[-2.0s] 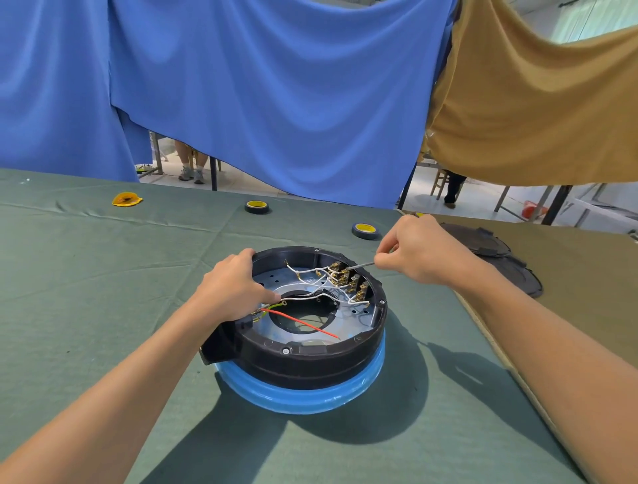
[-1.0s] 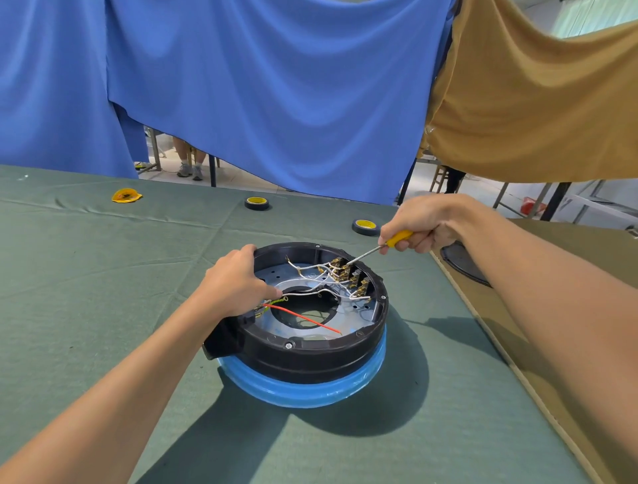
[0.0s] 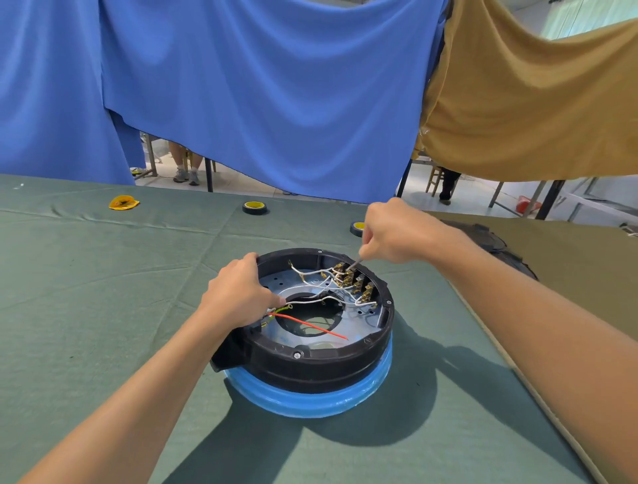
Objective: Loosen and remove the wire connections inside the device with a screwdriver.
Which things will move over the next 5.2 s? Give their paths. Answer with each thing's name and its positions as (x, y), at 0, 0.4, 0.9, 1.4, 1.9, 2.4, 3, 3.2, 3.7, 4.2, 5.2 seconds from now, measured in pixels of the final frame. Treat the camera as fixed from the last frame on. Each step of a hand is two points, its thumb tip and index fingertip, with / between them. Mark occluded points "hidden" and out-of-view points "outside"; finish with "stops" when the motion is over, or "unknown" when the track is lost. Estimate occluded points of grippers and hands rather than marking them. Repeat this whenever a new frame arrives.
round black and blue appliance base: (307, 328) (304, 328) (301, 324) (299, 298) (298, 285) stops
yellow-handled screwdriver: (358, 261) (379, 265) (382, 268) (386, 274) (373, 263) (375, 258) (365, 255) (372, 261) (377, 255) (372, 263) (369, 267)
left hand: (285, 298)/(261, 266) (287, 293)/(270, 250) (315, 309)/(264, 286) (378, 306)/(341, 304) (347, 291)/(324, 292) (350, 291)/(326, 291) stops
right hand: (364, 251)/(380, 254) (383, 256)/(387, 267) (379, 264)/(376, 273) (380, 274)/(376, 275) (380, 257)/(372, 262) (377, 254)/(373, 259) (370, 247)/(367, 253) (378, 257)/(389, 263) (382, 253)/(371, 258) (379, 258)/(382, 264) (378, 262)/(390, 269)

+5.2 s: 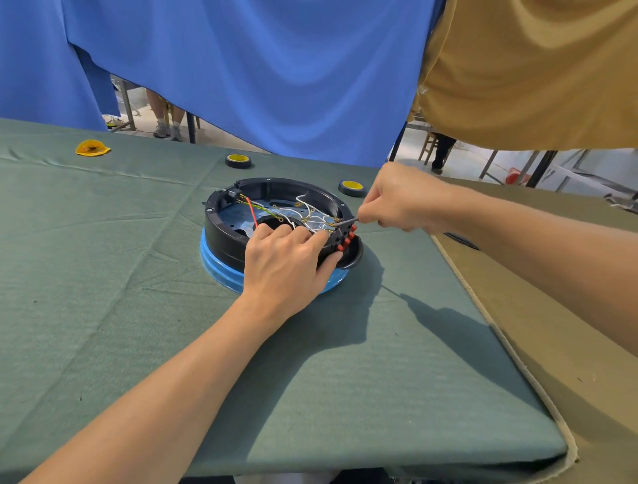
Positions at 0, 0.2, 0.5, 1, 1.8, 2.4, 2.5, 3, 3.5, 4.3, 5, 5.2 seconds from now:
yellow-handled screwdriver: (354, 220) (356, 221) (360, 214) (352, 220) (347, 220) (372, 211) (366, 216) (367, 211) (356, 208) (355, 204) (356, 218) (354, 217)
right hand: (364, 215)/(376, 223) (368, 218)/(374, 231) (367, 210)/(364, 219) (365, 218)/(365, 225) (346, 220)/(347, 229) (376, 207)/(368, 214) (370, 211)/(362, 218) (368, 204)/(360, 213) (361, 202)/(354, 206) (353, 208)/(348, 209) (357, 212)/(364, 220) (347, 220)/(346, 219)

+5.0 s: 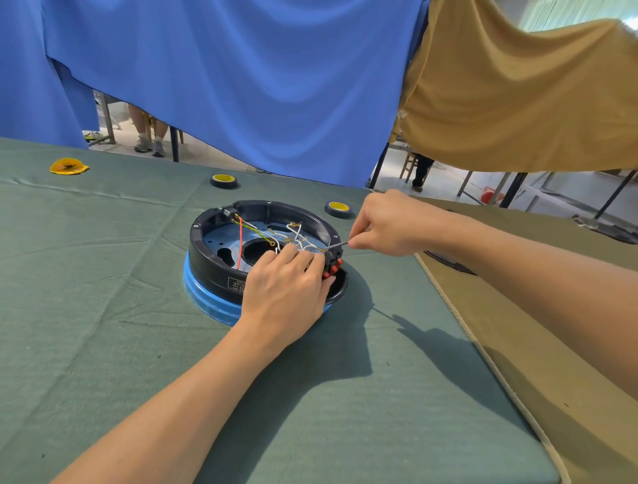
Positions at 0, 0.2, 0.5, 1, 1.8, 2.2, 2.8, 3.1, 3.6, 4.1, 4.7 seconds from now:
yellow-handled screwdriver: (345, 244) (343, 242) (356, 232) (352, 228) (352, 224) (343, 237) (352, 233) (344, 235) (342, 238) (345, 242) (342, 236)
right hand: (347, 239)/(354, 246) (337, 246)/(335, 245) (356, 229)/(350, 239) (346, 228)/(343, 231) (348, 227)/(340, 224) (342, 232)/(349, 234) (349, 230)/(350, 238) (342, 227)/(346, 232) (356, 224)/(367, 234) (353, 237)/(359, 244) (342, 229)/(342, 231)

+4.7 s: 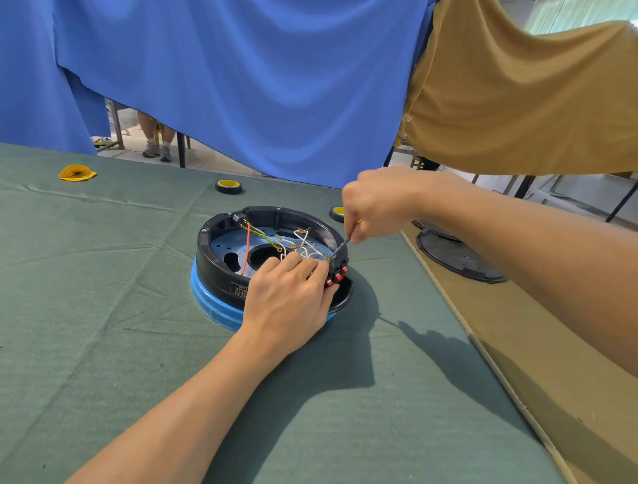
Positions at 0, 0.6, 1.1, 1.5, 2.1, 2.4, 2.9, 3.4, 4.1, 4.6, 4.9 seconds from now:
round black and blue appliance base: (270, 269) (270, 270) (270, 270) (269, 270) (272, 277) (271, 279) (277, 285) stops
yellow-handled screwdriver: (346, 242) (349, 253) (345, 249) (345, 249) (345, 252) (354, 254) (353, 256) (352, 253) (336, 249) (372, 245) (352, 250)
left hand: (329, 278)/(312, 277) (329, 278)/(314, 278) (327, 277)/(312, 280) (327, 276)/(312, 281) (325, 308)/(329, 305) (329, 299)/(323, 266) (359, 296)/(337, 277) (350, 298)/(324, 286) (348, 295)/(291, 321) stops
right hand: (346, 236)/(346, 238) (363, 246)/(368, 252) (356, 242)/(364, 251) (363, 242)/(374, 249) (354, 241)/(370, 248) (368, 246)/(389, 260) (364, 255)/(378, 269) (366, 252)/(374, 270) (353, 234)/(354, 237) (372, 242)/(374, 254) (367, 242)/(379, 255)

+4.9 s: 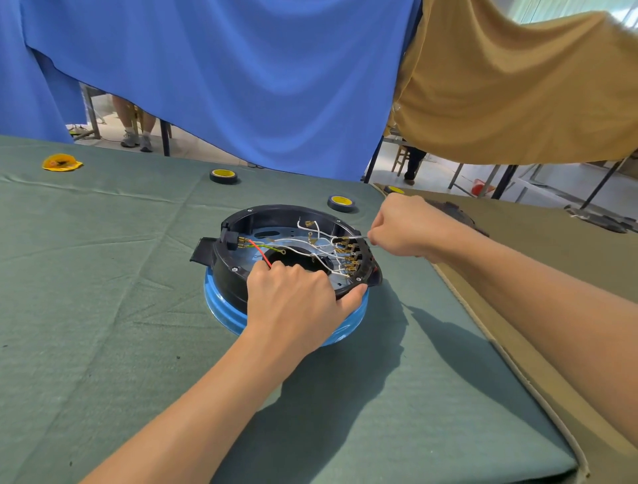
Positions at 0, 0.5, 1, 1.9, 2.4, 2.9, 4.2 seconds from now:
yellow-handled screwdriver: (362, 237) (383, 234) (360, 233) (373, 232) (363, 233) (361, 229) (373, 222)
left hand: (361, 283)/(305, 308) (363, 281)/(302, 302) (364, 281)/(301, 304) (358, 280)/(298, 302) (355, 274)/(299, 305) (358, 244)/(296, 286) (326, 237)/(337, 235)
right hand: (375, 229)/(390, 242) (378, 233)/(377, 246) (376, 226)/(386, 236) (370, 231)/(368, 236) (376, 227)/(370, 237) (375, 219)/(369, 222) (373, 224)/(378, 228)

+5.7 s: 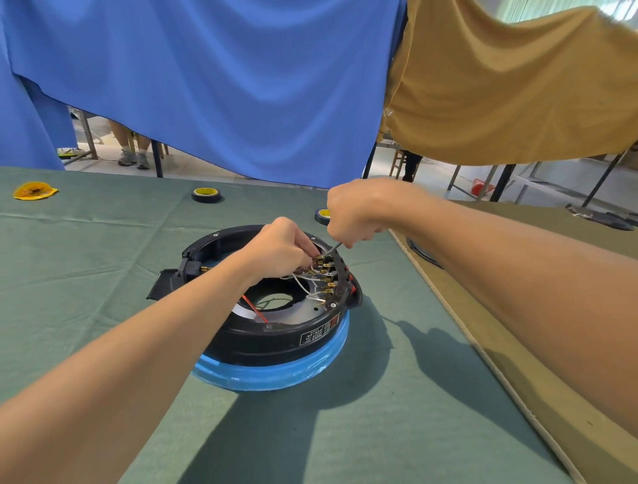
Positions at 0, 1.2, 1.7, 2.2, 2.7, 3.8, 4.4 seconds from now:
round black and blue appliance base: (263, 305) (263, 305) (263, 305) (263, 305) (263, 305) (240, 308) (235, 322)
yellow-handled screwdriver: (336, 247) (335, 253) (332, 251) (345, 239) (362, 222) (395, 279) (329, 265)
short white wire with terminals: hidden hidden hidden (303, 241) (330, 229) (366, 301) hidden
left hand: (304, 259)/(318, 256) (305, 255)/(316, 250) (299, 254)/(310, 250) (298, 233)/(304, 227) (332, 216)/(333, 207) (340, 272)/(310, 265) (306, 301)/(284, 283)
right hand: (348, 233)/(357, 237) (349, 234)/(358, 237) (346, 236)/(356, 237) (352, 245)/(346, 256) (343, 220)/(341, 227) (391, 286)/(396, 279) (311, 276)/(339, 285)

